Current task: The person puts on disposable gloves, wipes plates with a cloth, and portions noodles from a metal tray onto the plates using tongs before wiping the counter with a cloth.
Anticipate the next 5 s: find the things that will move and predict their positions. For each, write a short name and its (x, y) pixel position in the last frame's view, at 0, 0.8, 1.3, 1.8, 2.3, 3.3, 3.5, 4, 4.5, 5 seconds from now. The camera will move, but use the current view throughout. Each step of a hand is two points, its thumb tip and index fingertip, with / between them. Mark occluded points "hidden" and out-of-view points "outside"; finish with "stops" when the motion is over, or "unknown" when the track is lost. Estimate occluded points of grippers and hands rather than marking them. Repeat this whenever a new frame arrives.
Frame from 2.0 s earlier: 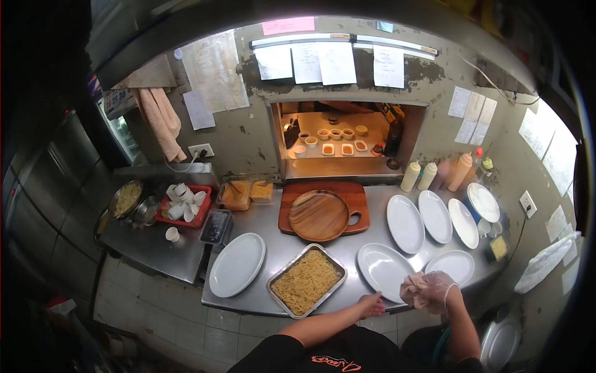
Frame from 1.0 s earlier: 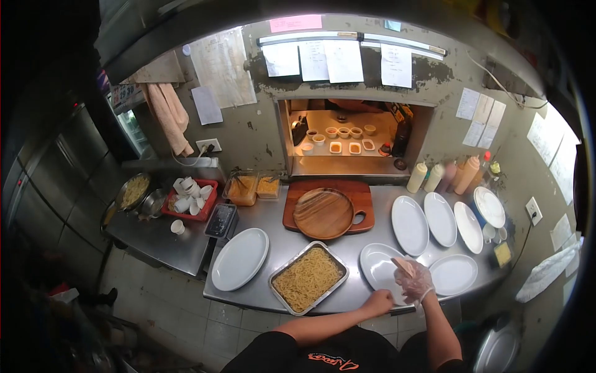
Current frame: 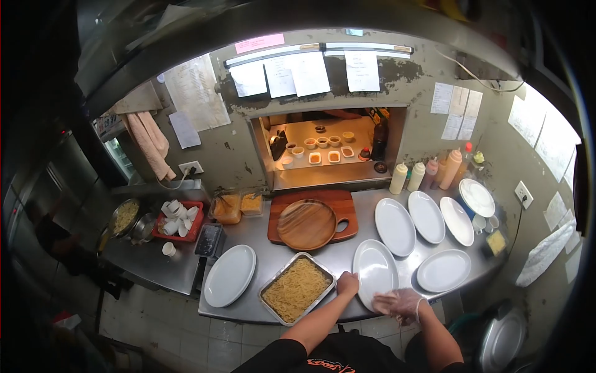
peach cloth: (387, 303) (375, 273) (375, 272) (376, 268) (371, 265) (374, 268) (374, 269) (368, 262) (437, 351) (502, 350)
left hand: (357, 273)/(350, 278) (283, 348)/(282, 356) (290, 345)/(288, 349) (270, 338)/(267, 341) (235, 322)/(243, 318) unknown
right hand: (383, 308)/(382, 302) (363, 290)/(372, 270) (362, 288)/(372, 267) (364, 283)/(370, 261) (359, 274)/(367, 256) unknown

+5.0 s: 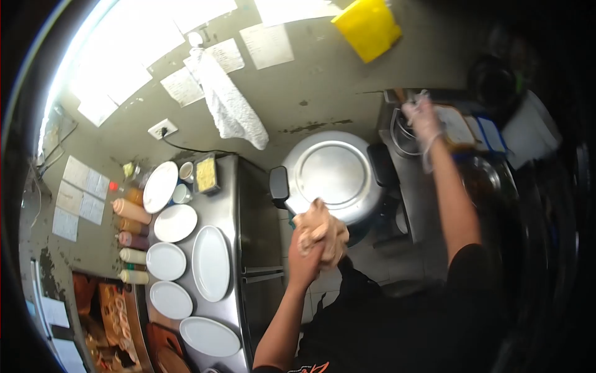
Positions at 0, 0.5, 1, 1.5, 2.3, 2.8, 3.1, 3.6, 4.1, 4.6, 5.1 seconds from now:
peach cloth: (322, 233) (329, 189) (297, 210) (208, 281) hidden hidden hidden hidden hidden hidden hidden
metal tongs: (416, 104) hidden hidden hidden (159, 338) (166, 371) outside outside outside outside outside
left hand: (323, 243)/(310, 221) (338, 212)/(338, 188) (295, 220)/(283, 207) (222, 288)/(194, 268) (55, 279)/(47, 278) outside outside outside outside outside outside
right hand: (404, 106)/(414, 98) (429, 81)/(429, 78) (387, 39)/(387, 33) (237, 263)/(214, 247) (198, 282)/(195, 275) (221, 330)/(207, 327) (244, 361)/(231, 354) (204, 371)/(199, 367) outside outside/(215, 370) (219, 371)/(210, 361)

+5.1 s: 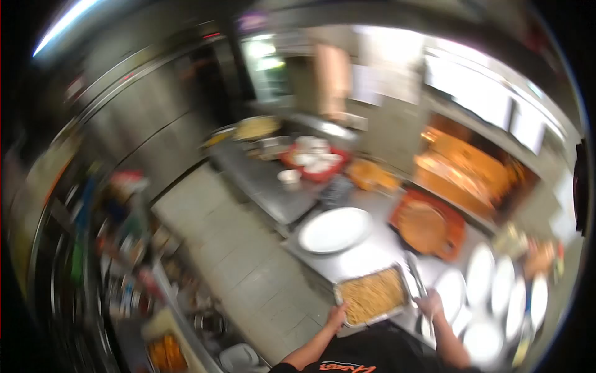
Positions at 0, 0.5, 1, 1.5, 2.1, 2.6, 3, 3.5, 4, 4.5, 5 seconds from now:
rectangular metal noodle tray: (372, 296) (423, 299) (451, 322) (416, 316) (432, 311) (431, 322) (421, 333) (430, 327) (421, 332) (429, 328) (422, 333)
metal tongs: (415, 275) (469, 331) (503, 344) (472, 322) (454, 315) (499, 301) (474, 297) (458, 316) (475, 299) (464, 310) (481, 297)
left hand: (346, 302)/(350, 303) (393, 284)/(403, 287) (425, 324)/(431, 319) (387, 330)/(389, 320) (405, 321)/(407, 315) (405, 343)/(406, 332) (398, 352)/(398, 342) (405, 347)/(406, 337) (397, 352)/(397, 342) (405, 347)/(405, 338) (397, 356)/(397, 345)
right hand: (414, 299)/(425, 295) (472, 349)/(464, 356) (495, 362)/(500, 361) (487, 332)/(479, 335) (462, 324)/(469, 319) (509, 301)/(512, 294) (489, 292)/(489, 286) (475, 310)/(476, 306) (491, 293)/(490, 291) (481, 305)/(480, 300) (496, 295)/(494, 296)

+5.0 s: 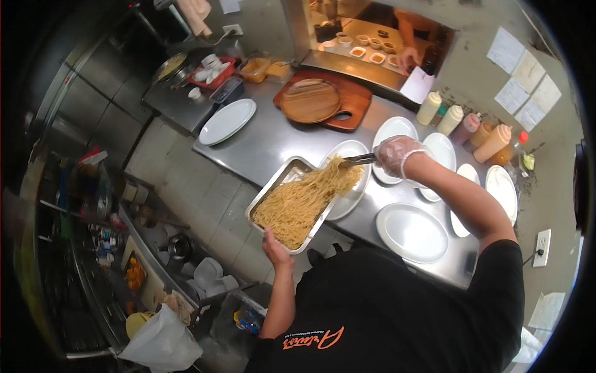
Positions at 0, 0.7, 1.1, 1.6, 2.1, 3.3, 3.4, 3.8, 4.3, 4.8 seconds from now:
rectangular metal noodle tray: (292, 204) (284, 199) (286, 199) (285, 196) (291, 197) (292, 197) (292, 197) (286, 201) (285, 197) (299, 194)
metal tongs: (359, 160) (355, 193) (366, 165) (364, 167) (354, 161) (335, 182) (341, 181) (369, 163) (370, 155) (345, 158)
left hand: (266, 229)/(272, 219) (255, 227)/(263, 216) (255, 226)/(264, 214) (254, 224)/(261, 213) (259, 223)/(267, 213) (264, 222)/(271, 213) (266, 221)/(272, 211) (259, 226)/(266, 218) (255, 224)/(264, 215) (272, 220)/(280, 212)
right hand: (385, 159)/(386, 162) (373, 199)/(379, 196) (389, 171)/(388, 172) (385, 173)/(386, 173) (380, 168)/(381, 157) (362, 185)/(365, 180) (370, 179)/(373, 180) (387, 169)/(392, 166) (387, 168)/(395, 162) (359, 182)/(369, 166)

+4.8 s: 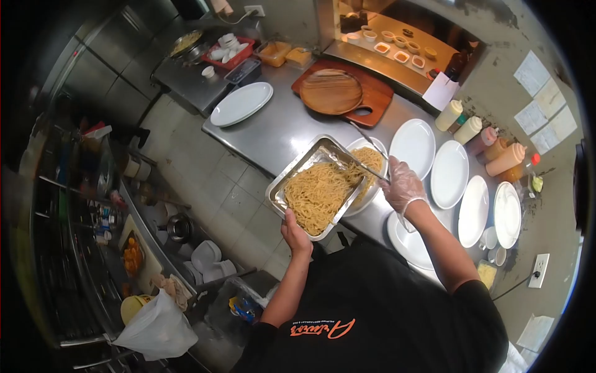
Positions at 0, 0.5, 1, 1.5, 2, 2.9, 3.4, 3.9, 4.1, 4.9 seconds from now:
rectangular metal noodle tray: (317, 186) (318, 187) (321, 193) (311, 202) (308, 205) (306, 194) (302, 176) (303, 159) (336, 152) (388, 125)
metal tongs: (369, 155) (368, 163) (367, 154) (358, 144) (362, 141) (384, 163) (385, 182) (384, 164) (400, 159) (436, 164)
left hand: (286, 211)/(293, 203) (289, 212)/(297, 203) (290, 216)/(298, 207) (283, 226)/(292, 218) (280, 231)/(289, 222) (276, 218)/(283, 209) (262, 202)/(271, 193) (260, 178)/(273, 170) (300, 161)/(310, 159) (370, 120)/(369, 128)
right hand: (381, 181)/(392, 166) (382, 190)/(390, 173) (384, 179)/(392, 161) (381, 170)/(381, 145) (384, 164)/(388, 145) (406, 175)/(410, 172) (404, 203)/(410, 193) (389, 191)/(395, 183) (407, 183)/(415, 180) (449, 186)/(447, 186)

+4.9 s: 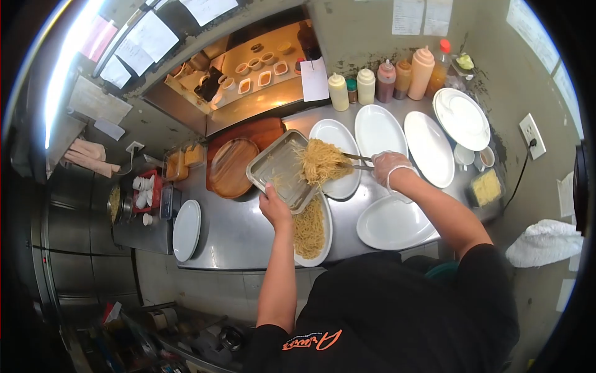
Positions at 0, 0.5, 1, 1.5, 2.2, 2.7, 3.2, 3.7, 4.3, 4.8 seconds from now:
rectangular metal noodle tray: (286, 172) (286, 167) (285, 156) (294, 147) (290, 143) (290, 142) (272, 140) (265, 151) (257, 173) (248, 193)
metal tongs: (354, 161) (341, 155) (329, 161) (331, 152) (322, 163) (332, 146) (343, 151) (334, 138) (355, 161) (349, 170)
left hand: (267, 185)/(274, 187) (266, 179)/(271, 181) (268, 165)/(271, 167) (281, 155)/(276, 156) (268, 148)/(270, 154) (276, 147)/(272, 149) (247, 155)/(254, 155) (232, 178)/(244, 168) (226, 209)/(237, 196) (219, 229)/(230, 218)
right hand: (381, 169)/(381, 167) (371, 164)/(371, 164) (353, 176)/(357, 167) (356, 146)/(358, 145) (333, 179)/(341, 169) (360, 154)/(357, 148) (368, 155)/(368, 155) (353, 145)/(355, 145) (372, 180)/(378, 173) (369, 190)/(377, 183)

